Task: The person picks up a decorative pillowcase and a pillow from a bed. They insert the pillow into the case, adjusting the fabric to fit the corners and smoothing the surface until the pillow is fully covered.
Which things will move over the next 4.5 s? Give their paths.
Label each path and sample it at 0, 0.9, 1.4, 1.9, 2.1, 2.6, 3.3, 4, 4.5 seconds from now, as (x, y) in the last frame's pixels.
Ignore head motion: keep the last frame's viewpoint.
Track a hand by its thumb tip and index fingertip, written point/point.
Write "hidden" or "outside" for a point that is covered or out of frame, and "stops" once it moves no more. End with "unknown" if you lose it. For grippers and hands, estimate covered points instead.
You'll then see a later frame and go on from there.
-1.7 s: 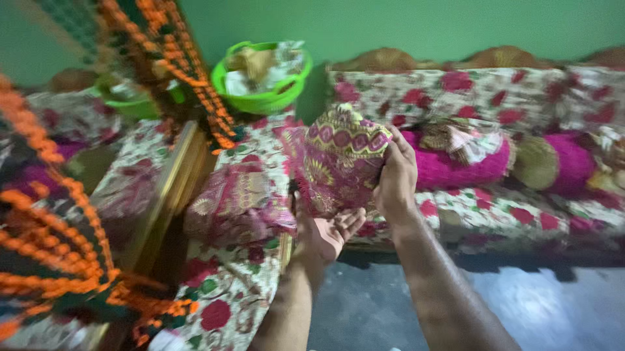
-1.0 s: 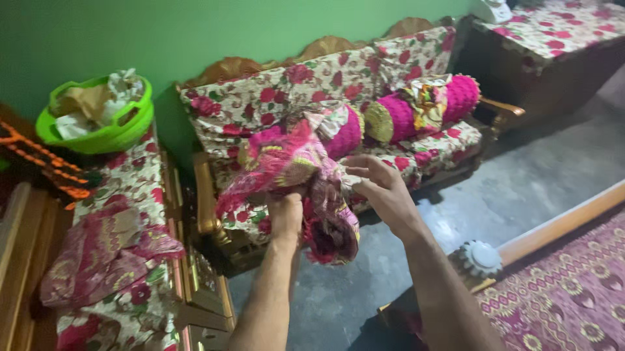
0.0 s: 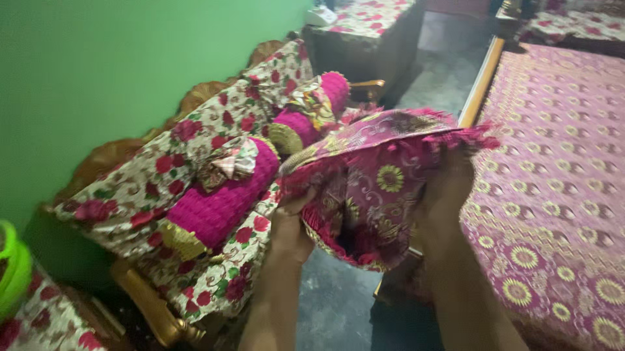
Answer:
pink patterned pillowcase with fringe: (371, 180) outside outside outside outside outside outside outside outside
left hand: (310, 190)/(318, 174) (520, 206)/(539, 200) outside outside outside outside outside outside outside
right hand: (457, 145)/(443, 140) outside outside outside outside unknown

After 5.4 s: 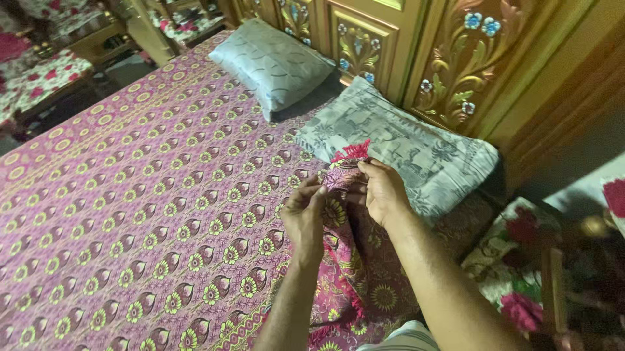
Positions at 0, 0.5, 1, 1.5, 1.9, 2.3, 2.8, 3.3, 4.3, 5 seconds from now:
pink patterned pillowcase with fringe: (337, 249) (320, 213) (292, 199) (285, 174) (287, 181) (328, 220) (296, 216) (309, 209) (299, 209) (210, 175)
left hand: (322, 191)/(322, 188) (263, 191)/(267, 189) (267, 175)/(274, 171) (205, 140)/(211, 132) (223, 144)/(222, 141) (320, 236)/(300, 194) (245, 191)/(268, 186) (274, 188)/(271, 185) (252, 187)/(266, 188) (153, 150)/(84, 92)
right hand: (361, 162)/(356, 163) (329, 138)/(323, 136) (278, 149)/(266, 146) (278, 194)/(262, 137) (318, 186)/(318, 182) (320, 157)/(317, 157) (296, 166)/(289, 169) (303, 159)/(300, 156) (288, 179)/(285, 180) (286, 141)/(280, 142)

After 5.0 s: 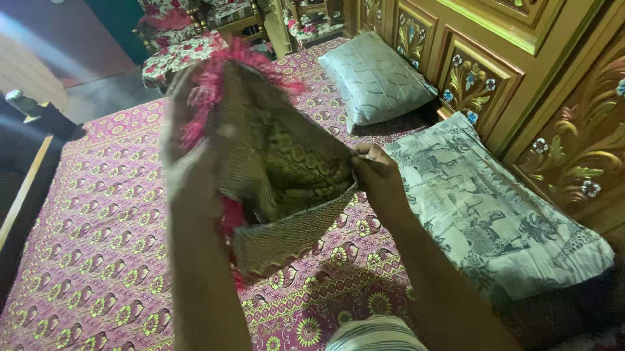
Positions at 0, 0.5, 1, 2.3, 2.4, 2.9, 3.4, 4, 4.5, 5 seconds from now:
pink patterned pillowcase with fringe: (273, 171) (329, 244) (345, 250) (370, 213) (370, 211) (360, 207) (344, 222) (309, 239) (310, 222) (313, 231)
grey pillow with animal and palm print: (488, 213) (488, 213) (488, 213) (486, 204) (485, 199) (471, 207) (457, 193) (436, 252) (432, 270) (424, 279)
left hand: (234, 137)/(201, 75) (319, 217)/(314, 198) (355, 207)/(349, 188) (367, 195)/(362, 177) (367, 193)/(362, 176) (357, 192)/(352, 179) (342, 174)/(337, 167) (342, 204)/(356, 185) (354, 242)/(364, 233) (316, 265)/(312, 261)
right hand: (354, 160)/(349, 159) (388, 202)/(383, 204) (406, 203)/(412, 198) (435, 171)/(436, 158) (435, 165)/(451, 144) (431, 170)/(465, 144) (423, 177)/(434, 138) (353, 258)/(345, 244) (346, 254)/(343, 246) (371, 261)/(374, 235)

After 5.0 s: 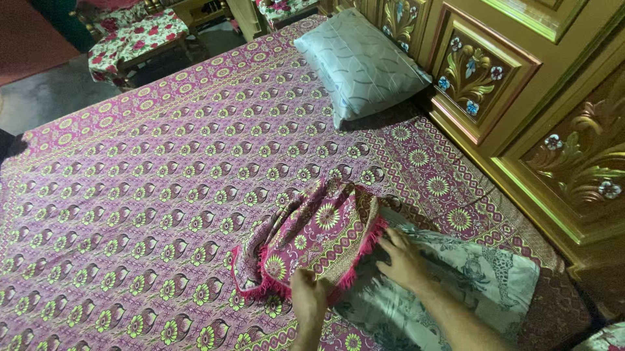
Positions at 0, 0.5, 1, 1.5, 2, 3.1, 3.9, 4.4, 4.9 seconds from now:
pink patterned pillowcase with fringe: (311, 242) (312, 239) (309, 215) (310, 196) (313, 201) (301, 209) (296, 214) (331, 152) (338, 191)
grey pillow with animal and palm print: (439, 288) (438, 285) (427, 286) (407, 282) (414, 267) (376, 284) (349, 302) (373, 264) (398, 276)
left hand: (318, 281)/(313, 276) (326, 298)/(319, 291) (309, 261)/(306, 255) (327, 226)/(327, 220) (325, 254)/(324, 251) (341, 225)/(328, 210) (345, 219)/(344, 223) (327, 231)/(334, 229) (308, 273)/(304, 263)
right hand: (377, 266)/(377, 237) (373, 330)/(376, 270) (370, 265)/(361, 248) (380, 214)/(376, 205) (353, 223)/(349, 219) (368, 242)/(372, 224) (336, 258)/(336, 227) (362, 198)/(362, 178) (342, 264)/(342, 252)

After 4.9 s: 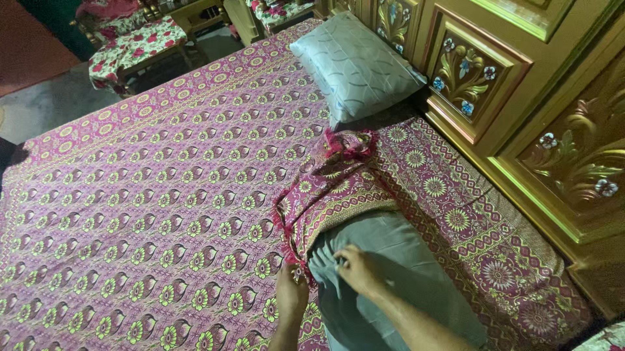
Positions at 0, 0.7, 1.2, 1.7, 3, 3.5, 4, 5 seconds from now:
pink patterned pillowcase with fringe: (330, 195) (329, 197) (320, 213) (320, 212) (317, 181) (316, 171) (283, 192) (282, 218)
grey pillow with animal and palm print: (391, 278) (391, 281) (393, 282) (384, 281) (363, 283) (367, 256) (319, 279) (327, 300)
left hand: (301, 277)/(298, 268) (311, 256)/(311, 253) (324, 287)/(322, 280) (331, 277)/(329, 253) (351, 225)/(356, 233) (299, 227)/(301, 221) (270, 244)/(242, 239) (268, 300)/(273, 296)
right hand: (335, 267)/(334, 255) (352, 294)/(333, 263) (347, 273)/(345, 264) (377, 250)/(401, 228) (337, 238)/(337, 232) (311, 235)/(313, 221) (307, 252)/(306, 226) (310, 266)/(310, 252)

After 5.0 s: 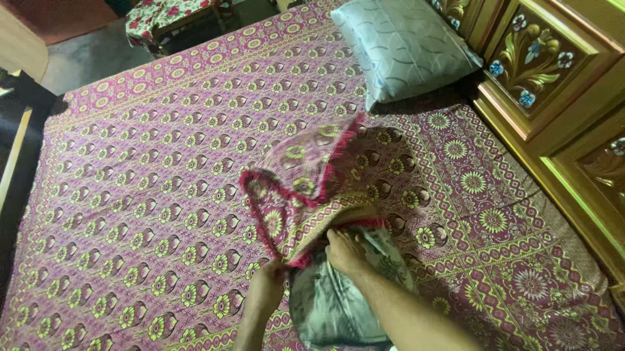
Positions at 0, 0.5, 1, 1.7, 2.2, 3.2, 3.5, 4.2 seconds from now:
pink patterned pillowcase with fringe: (305, 193) (301, 202) (294, 200) (299, 177) (328, 126) (329, 156) (347, 148) (332, 167)
grey pillow with animal and palm print: (342, 283) (345, 291) (339, 283) (321, 284) (335, 245) (343, 248) (343, 250) (317, 250)
left hand: (283, 274)/(288, 271) (322, 259)/(313, 246) (339, 219)/(340, 210) (335, 219)/(327, 213) (299, 211)/(302, 204) (307, 219)/(310, 219) (306, 217)/(308, 214) (272, 250)/(254, 239)
right hand: (328, 246)/(329, 231) (360, 245)/(372, 228) (358, 240)/(351, 230) (330, 213)/(327, 208) (309, 202)/(314, 181) (331, 229)/(330, 224) (365, 237)/(363, 216) (379, 231)/(380, 214)

